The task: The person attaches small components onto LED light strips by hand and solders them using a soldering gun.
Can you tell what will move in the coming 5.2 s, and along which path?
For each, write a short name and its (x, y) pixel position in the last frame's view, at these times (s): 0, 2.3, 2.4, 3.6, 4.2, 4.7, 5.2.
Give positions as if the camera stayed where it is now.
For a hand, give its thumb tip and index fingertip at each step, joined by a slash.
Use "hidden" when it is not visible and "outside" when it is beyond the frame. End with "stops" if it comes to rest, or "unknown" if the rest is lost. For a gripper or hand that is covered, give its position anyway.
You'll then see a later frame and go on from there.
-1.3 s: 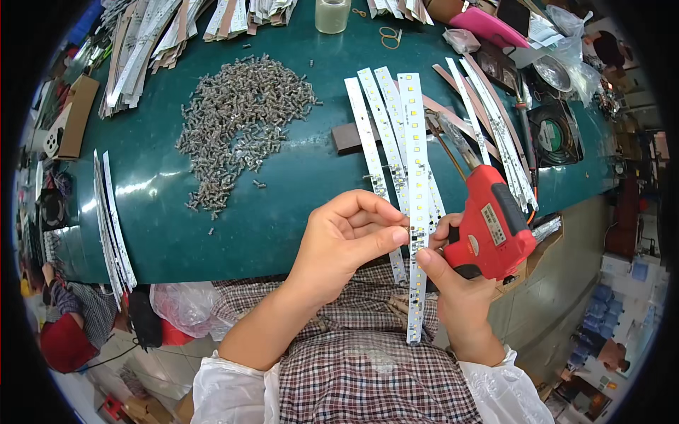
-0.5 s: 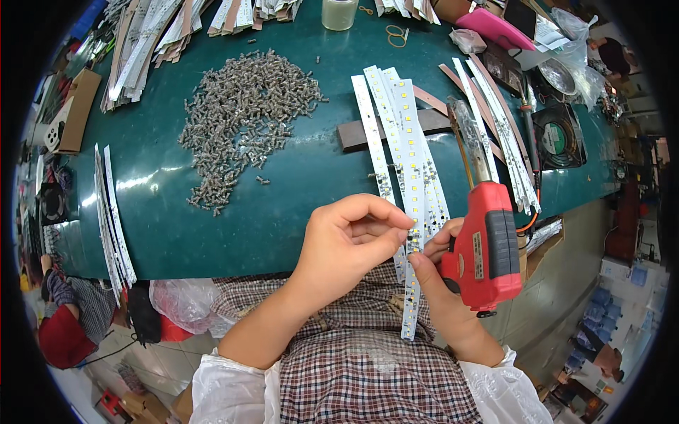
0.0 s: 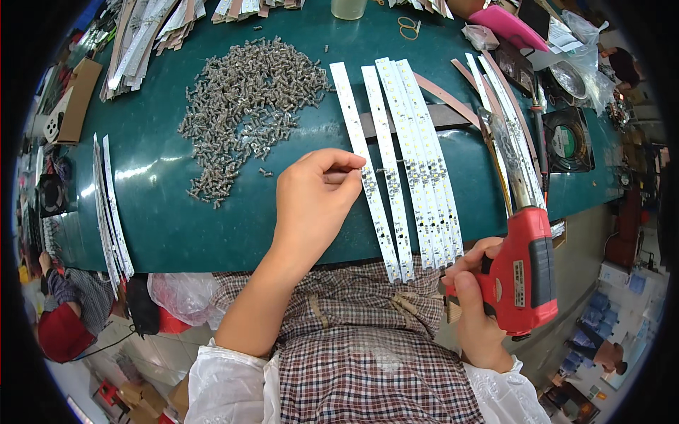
red soldering gun: (525, 260) (532, 144) (526, 140) (601, 223) (569, 230) (560, 231) (536, 229)
white LED strip: hidden hidden hidden (554, 188) (506, 202) (494, 203) (458, 194)
small capacitor: hidden hidden hidden (244, 141) (231, 139) (232, 126) (362, 181)
left hand: (356, 172)/(355, 162) (369, 186)/(369, 160) (371, 186)/(371, 160) (242, 147)/(240, 143) (228, 144)/(225, 137) (229, 132)/(225, 141) (344, 185)/(347, 174)
right hand: (454, 278)/(481, 249) (519, 172)/(541, 155) (517, 166)/(539, 148) (544, 232)/(579, 210) (499, 257)/(539, 221) (487, 261)/(530, 223) (453, 267)/(495, 221)

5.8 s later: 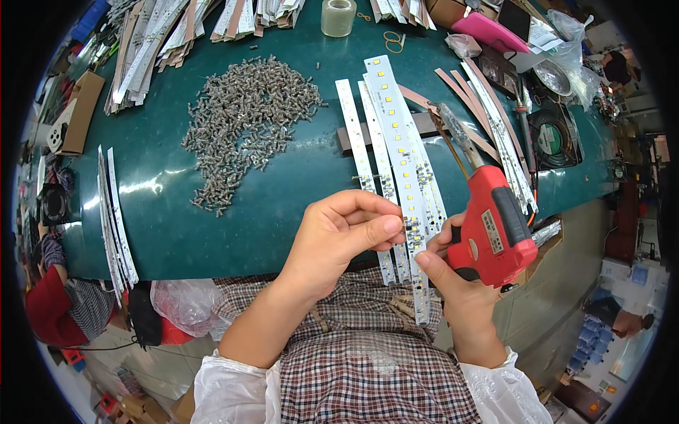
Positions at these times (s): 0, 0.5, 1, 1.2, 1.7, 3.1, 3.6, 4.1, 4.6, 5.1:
red soldering gun: (491, 219) (489, 223) (488, 228) (507, 233) (511, 241) (448, 266) (503, 256) (477, 128) (518, 115) (606, 184)
white LED strip: (407, 193) (407, 199) (366, 193) (350, 190) (362, 187) (359, 186) (359, 185) (357, 182) (367, 177) (383, 178)
small capacitor: (403, 218) (400, 220) (357, 196) (340, 180) (350, 176) (341, 176) (342, 173) (359, 170) stops
left hand: (393, 218)/(392, 209) (394, 216)/(392, 211) (358, 190)/(356, 189) (341, 179)/(338, 180) (351, 178)/(346, 177) (344, 185)/(350, 168) (346, 184)/(351, 168) (355, 210)/(353, 171) (368, 203)/(365, 164) (356, 184)/(348, 167)
right hand: (421, 254)/(449, 224) (417, 258)/(445, 224) (415, 262)/(445, 225) (434, 261)/(465, 225) (443, 265)/(472, 230) (412, 290)/(418, 279) (463, 271)/(468, 262) (485, 152)/(499, 131) (512, 136)/(526, 120) (567, 174)/(582, 166)

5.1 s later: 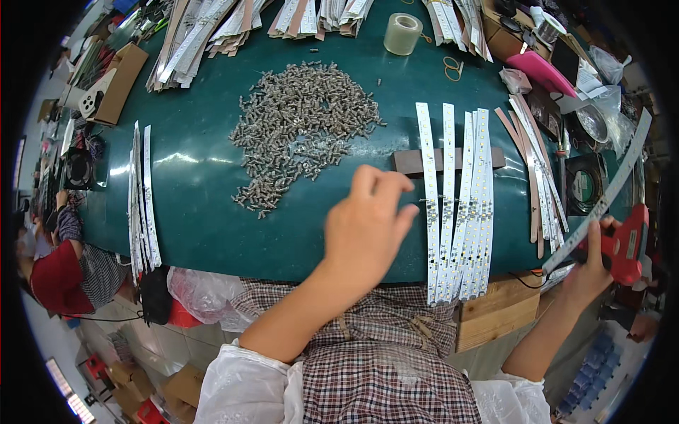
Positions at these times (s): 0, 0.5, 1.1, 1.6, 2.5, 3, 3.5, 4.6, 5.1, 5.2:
red soldering gun: (628, 242) (599, 295) (535, 274) (515, 273) (512, 272) (501, 286) (520, 289) (475, 301) stops
white LED strip: (605, 201) (580, 238) (472, 236) (453, 234) (459, 239) (449, 243) (413, 213) stops
small capacitor: hidden (316, 178) (431, 243) (449, 263) (452, 265) (444, 261) (410, 214) (404, 203) stops
left hand: (406, 208)/(401, 190) (316, 182)/(308, 179) (418, 240)/(415, 230) (436, 264)/(433, 247) (439, 267)/(436, 250) (438, 257)/(436, 243) (407, 210)/(401, 208) (394, 211)/(401, 195) stops
right hand: (596, 226)/(611, 221) (550, 300)/(581, 275) (467, 296)/(500, 266) (448, 297)/(477, 270) (450, 295)/(472, 273) (440, 296)/(471, 273) (461, 296)/(479, 275) (437, 319)/(444, 309) stops

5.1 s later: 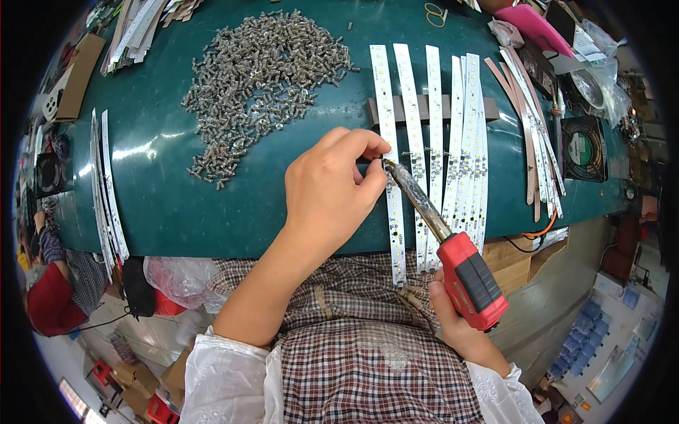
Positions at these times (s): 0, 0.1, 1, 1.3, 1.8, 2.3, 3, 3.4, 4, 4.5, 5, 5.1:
red soldering gun: (467, 271) (471, 271) (586, 225) (547, 123) (534, 112) (598, 156) (503, 236) (525, 245) (526, 248) (528, 247) (473, 253) (469, 255)
white LED strip: hidden hidden hidden hidden hidden (555, 150) (434, 198) (445, 205) (446, 203) (448, 197) (415, 196) (419, 202)
small capacitor: hidden hidden hidden hidden hidden hidden (414, 203) (439, 223) (441, 227) (441, 224) hidden hidden
left hand: (372, 166)/(378, 151) (372, 166)/(379, 151) (368, 168)/(371, 151) (383, 181)/(380, 147) (373, 175)/(370, 149) (286, 135)/(275, 131) (401, 200)/(406, 186) (429, 221)/(430, 209) (433, 221)/(434, 217) (433, 221)/(434, 217) (407, 216)/(403, 221) (407, 215)/(403, 221)
right hand: (426, 290)/(434, 278) (427, 290)/(435, 279) (546, 220)/(552, 215) (537, 148)/(561, 135) (533, 135)/(549, 121) (564, 165)/(580, 152) (451, 261)/(479, 234) (454, 267)/(483, 243) (456, 266)/(484, 243) (457, 266)/(486, 240) (440, 272)/(476, 241) (439, 270)/(478, 241)

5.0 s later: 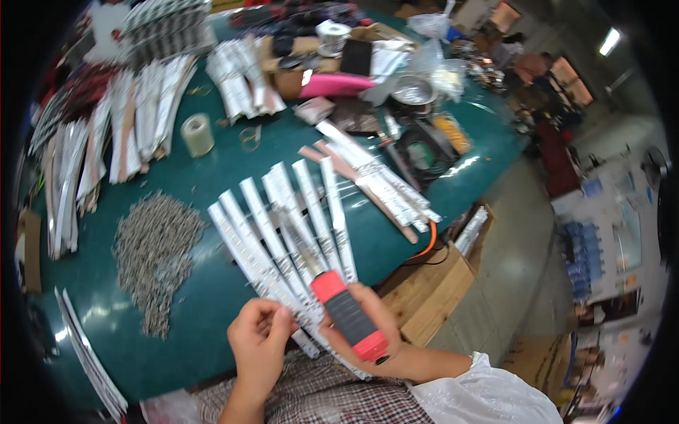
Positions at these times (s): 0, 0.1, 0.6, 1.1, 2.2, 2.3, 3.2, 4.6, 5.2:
red soldering gun: (343, 307) (338, 312) (340, 301) (400, 288) (385, 313) (387, 313) (374, 318) (371, 162) (439, 141)
white LED strip: (278, 291) (284, 295) (283, 290) (242, 288) (250, 286) (246, 287) hidden (255, 281) (255, 283)
left hand: (282, 306)/(284, 311) (282, 306)/(283, 311) (287, 306)/(285, 304) (240, 288)/(241, 291) (249, 287)/(240, 273) (247, 287)/(237, 269) unknown
right hand: (327, 332)/(337, 299) (325, 331)/(334, 300) (325, 323)/(335, 298) (352, 322)/(365, 287) (354, 343)/(353, 325) (355, 346)/(354, 332) (351, 350)/(351, 342) (379, 183)/(385, 160) (413, 161)/(425, 146)

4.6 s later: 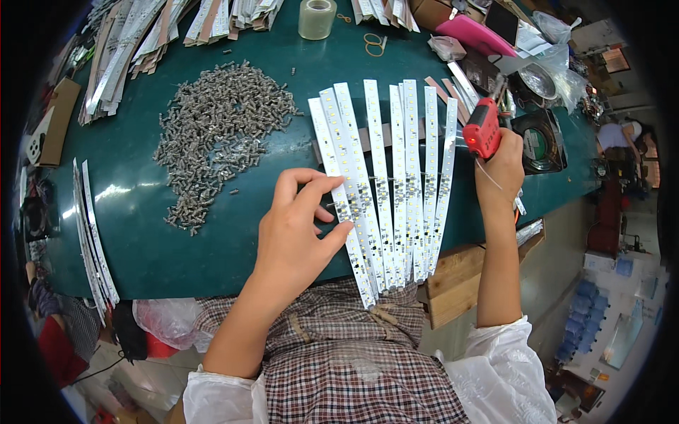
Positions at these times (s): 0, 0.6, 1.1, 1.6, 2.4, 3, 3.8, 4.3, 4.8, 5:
red soldering gun: (483, 125) (552, 139) (607, 214) (507, 215) (480, 215) (477, 217) (476, 229) (474, 223) (519, 241) (521, 243)
white LED strip: hidden (517, 133) (568, 185) (422, 211) (400, 218) (395, 219) (391, 220) (392, 223) (349, 212) (372, 204)
small capacitor: hidden hidden (236, 190) (366, 231) (392, 249) (389, 249) (387, 248) (391, 251) hidden hidden
left hand: (344, 226)/(341, 185) (284, 197)/(276, 187) (234, 193)/(228, 192) (356, 235)/(357, 220) (384, 254)/(380, 237) (381, 252)/(377, 236) (382, 250)/(375, 238) (384, 250)/(383, 238) (344, 210)/(341, 196) (366, 203)/(363, 188)
right hand: (481, 148)/(499, 130) (521, 144)/(537, 136) (564, 205)/(586, 191) (433, 250)/(460, 218) (416, 252)/(435, 225) (411, 255)/(432, 225) (403, 266)/(428, 230) (408, 260)/(431, 226) (456, 259)/(487, 232) (458, 262)/(487, 236)

